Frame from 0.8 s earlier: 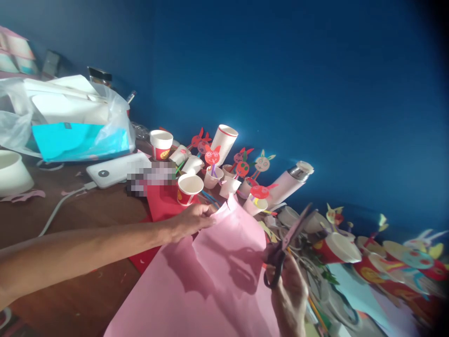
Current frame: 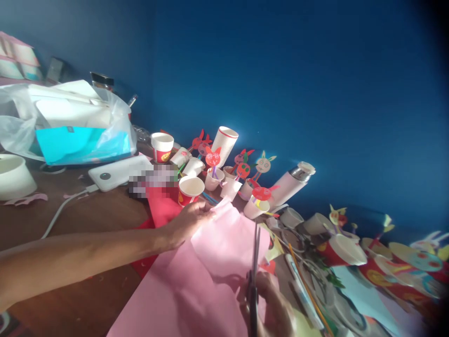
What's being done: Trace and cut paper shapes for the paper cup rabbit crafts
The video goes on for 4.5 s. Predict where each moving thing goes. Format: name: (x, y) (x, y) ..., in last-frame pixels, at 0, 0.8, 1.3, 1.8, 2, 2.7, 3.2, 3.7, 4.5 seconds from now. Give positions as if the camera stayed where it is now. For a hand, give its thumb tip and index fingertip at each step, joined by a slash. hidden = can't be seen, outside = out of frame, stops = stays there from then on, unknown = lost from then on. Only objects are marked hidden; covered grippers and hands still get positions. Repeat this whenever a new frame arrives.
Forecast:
black-handled scissors: (253, 279) (234, 274) (222, 271) (224, 269) (224, 269) (230, 270) (232, 268) (233, 270) (226, 280)
irregular pink paper scrap: (228, 240) (228, 187) (242, 209) (231, 207) (228, 207) (226, 208) (221, 201) (222, 199) (226, 219)
left hand: (219, 213)/(213, 218) (199, 177)/(198, 188) (210, 198)/(204, 210) (214, 205)/(209, 212) (216, 209)/(213, 213) (222, 214)/(218, 217) (223, 221)/(213, 225) (223, 226)/(212, 230) (206, 246)/(204, 247)

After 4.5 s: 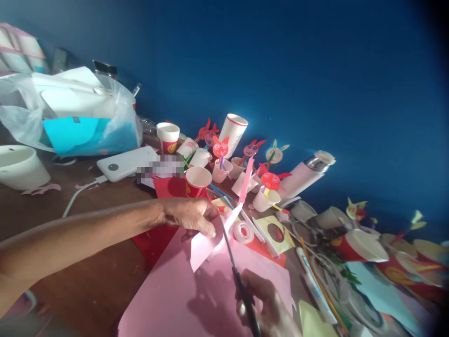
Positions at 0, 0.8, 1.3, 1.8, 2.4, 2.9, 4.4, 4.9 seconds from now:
black-handled scissors: (235, 271) (224, 273) hidden hidden (264, 253) (271, 238) (266, 218) (240, 230)
irregular pink paper scrap: (235, 212) (228, 206) (222, 201) (209, 284) (210, 283) (196, 259) stops
small pink paper piece: hidden (185, 208) hidden hidden hidden (215, 236) (237, 211) (227, 182)
left hand: (214, 238)/(213, 239) (209, 200)/(210, 193) (214, 186)/(207, 191) (215, 264)/(213, 273) (232, 262)/(240, 255) (227, 200)/(243, 221) (237, 215)/(236, 215) (227, 185)/(220, 189)
right hand: (232, 302)/(243, 308) (223, 273)/(237, 286) unknown

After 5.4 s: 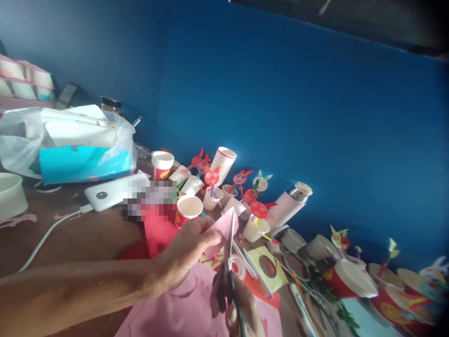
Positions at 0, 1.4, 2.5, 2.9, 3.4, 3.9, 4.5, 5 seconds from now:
black-handled scissors: (227, 268) (228, 273) (229, 275) (229, 275) (229, 275) (229, 278) (225, 283) (224, 282)
small pink paper piece: (223, 228) (225, 234) (223, 238) (222, 241) (221, 242) (220, 246) (217, 250) (219, 251)
left hand: (222, 236)/(217, 239) (223, 240)/(219, 241) (222, 245)/(219, 244) (224, 247)/(222, 249) (223, 248)/(218, 249) (224, 245)/(221, 247) (219, 249)/(214, 249) (224, 250)/(213, 250)
right hand: (216, 296)/(213, 279) (231, 306)/(219, 306) (228, 310)/(221, 314) (231, 311)/(216, 315) (232, 309)/(216, 317) (234, 312)/(218, 321) (222, 313)/(212, 306) unknown

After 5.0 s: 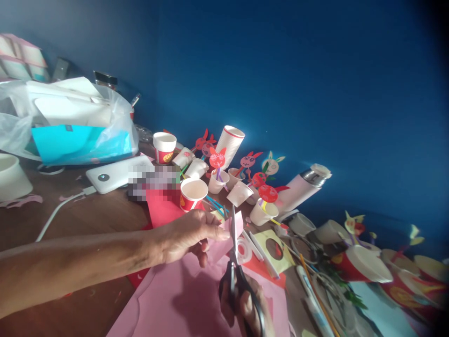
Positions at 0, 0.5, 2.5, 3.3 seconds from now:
left hand: (230, 234)/(218, 233) (222, 233)/(213, 236) (223, 240)/(222, 243) (222, 238)/(221, 243)

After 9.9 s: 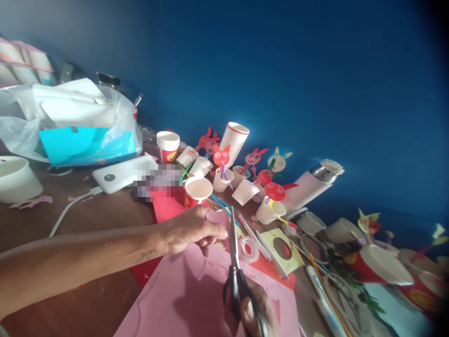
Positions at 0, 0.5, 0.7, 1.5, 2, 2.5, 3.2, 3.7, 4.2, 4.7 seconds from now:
left hand: (227, 234)/(218, 237) (225, 237)/(221, 239) (225, 237)/(221, 240) (230, 237)/(225, 241) (226, 241)/(223, 245) (225, 240)/(229, 243) (226, 238)/(228, 243) (226, 238)/(227, 241) (233, 236)/(227, 239) (225, 239)/(221, 241)
right hand: (244, 304)/(230, 318) (243, 305)/(227, 319) (241, 303)/(228, 318) (244, 304)/(229, 314) (244, 307)/(228, 315) (242, 303)/(228, 316) (242, 309)/(226, 314) (243, 306)/(228, 326) (245, 302)/(231, 327) (242, 303)/(219, 311)

